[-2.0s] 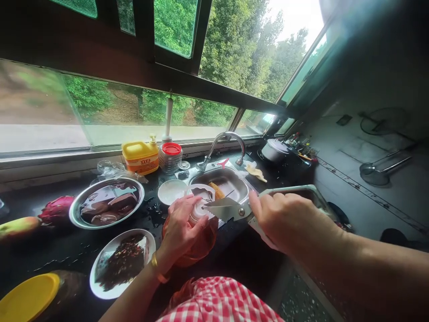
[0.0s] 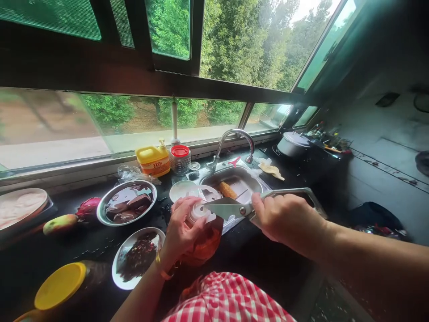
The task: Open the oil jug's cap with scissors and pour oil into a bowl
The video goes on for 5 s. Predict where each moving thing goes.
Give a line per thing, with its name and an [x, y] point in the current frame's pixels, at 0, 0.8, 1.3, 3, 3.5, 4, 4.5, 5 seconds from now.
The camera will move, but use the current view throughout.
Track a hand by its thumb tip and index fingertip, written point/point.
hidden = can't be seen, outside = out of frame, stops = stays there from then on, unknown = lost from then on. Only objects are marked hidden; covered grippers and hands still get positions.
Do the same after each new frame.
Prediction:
metal kitchen scissors: [246, 210] [245, 185] [243, 183] [237, 172] [233, 168] [229, 165] [227, 173] [229, 169]
left hand: [203, 216]/[202, 203] [207, 215]/[203, 201] [208, 215]/[202, 200] [203, 204]/[203, 212] stops
right hand: [263, 204]/[258, 196] [260, 170]/[260, 178] [258, 168]/[258, 177] [244, 157]/[242, 164] unknown

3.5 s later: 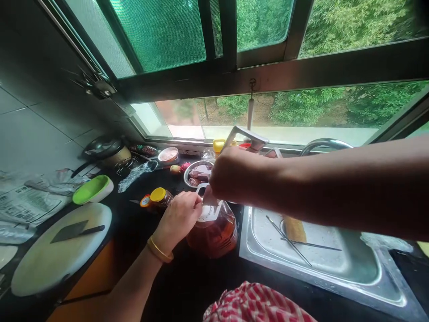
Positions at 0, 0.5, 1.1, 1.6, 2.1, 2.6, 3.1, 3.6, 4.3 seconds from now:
metal kitchen scissors: [225, 190] [227, 184] [224, 191] [227, 189] [225, 187] [228, 186] [223, 185] [220, 183] [234, 188]

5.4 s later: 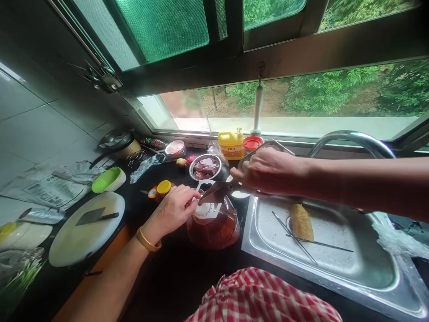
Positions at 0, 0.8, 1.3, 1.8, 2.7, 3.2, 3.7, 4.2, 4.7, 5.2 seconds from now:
metal kitchen scissors: [234, 185] [196, 221] [159, 226] [146, 214] [144, 213] [151, 222] [143, 235] [201, 308] outside [206, 286]
left hand: [195, 199]/[198, 201] [193, 199]/[192, 200] [196, 199]/[196, 198] [198, 199]/[196, 198] [199, 198]/[198, 196] [201, 195]/[199, 193] [175, 195]/[174, 196] [180, 216]/[177, 217] [181, 231]/[178, 234] [165, 216]/[167, 213]
right hand: [244, 177]/[240, 174] [233, 251]/[228, 249] [190, 280]/[195, 276] [159, 282]/[160, 277] [150, 275]/[148, 273] [162, 269]/[156, 278] outside/[176, 310] [221, 319]/[239, 315] outside [205, 298]/[211, 282]

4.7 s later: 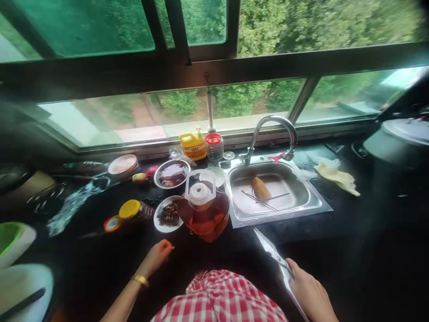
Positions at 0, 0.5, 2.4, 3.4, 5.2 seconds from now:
metal kitchen scissors: [282, 263] [220, 273] [95, 241] [95, 241] [141, 214]
left hand: [173, 244]/[169, 250] [142, 243]/[141, 239] unknown
right hand: [284, 272]/[283, 260] [223, 285]/[222, 270] [219, 171]/[216, 170] [235, 169]/[230, 172] [117, 290]/[114, 236]

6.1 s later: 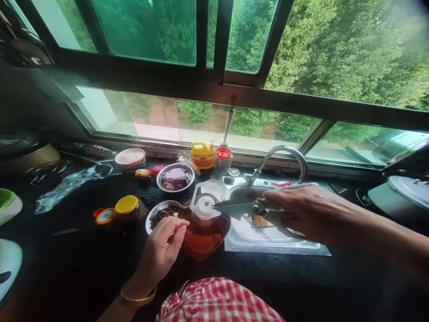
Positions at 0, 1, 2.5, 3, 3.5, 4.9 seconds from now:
metal kitchen scissors: [259, 207] [238, 220] hidden [188, 233] [187, 232] [197, 225]
left hand: [183, 229]/[189, 226] [199, 211]/[215, 201] [202, 207]/[206, 198] [202, 207]/[205, 200] stops
right hand: [282, 215]/[276, 213] [263, 263]/[254, 226] unknown

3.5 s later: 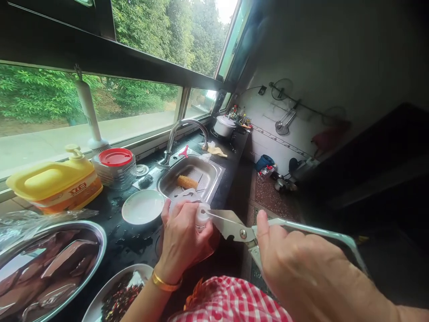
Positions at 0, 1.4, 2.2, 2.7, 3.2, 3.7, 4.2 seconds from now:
metal kitchen scissors: [249, 234] [250, 220] [253, 218] [252, 214] [251, 203] [250, 194] [243, 187]
right hand: [278, 250]/[254, 220] [273, 222]/[254, 203] [280, 220]/[262, 203] [273, 210]/[256, 195] [266, 197]/[261, 191] [260, 187]/[249, 176] [250, 177]/[243, 171]

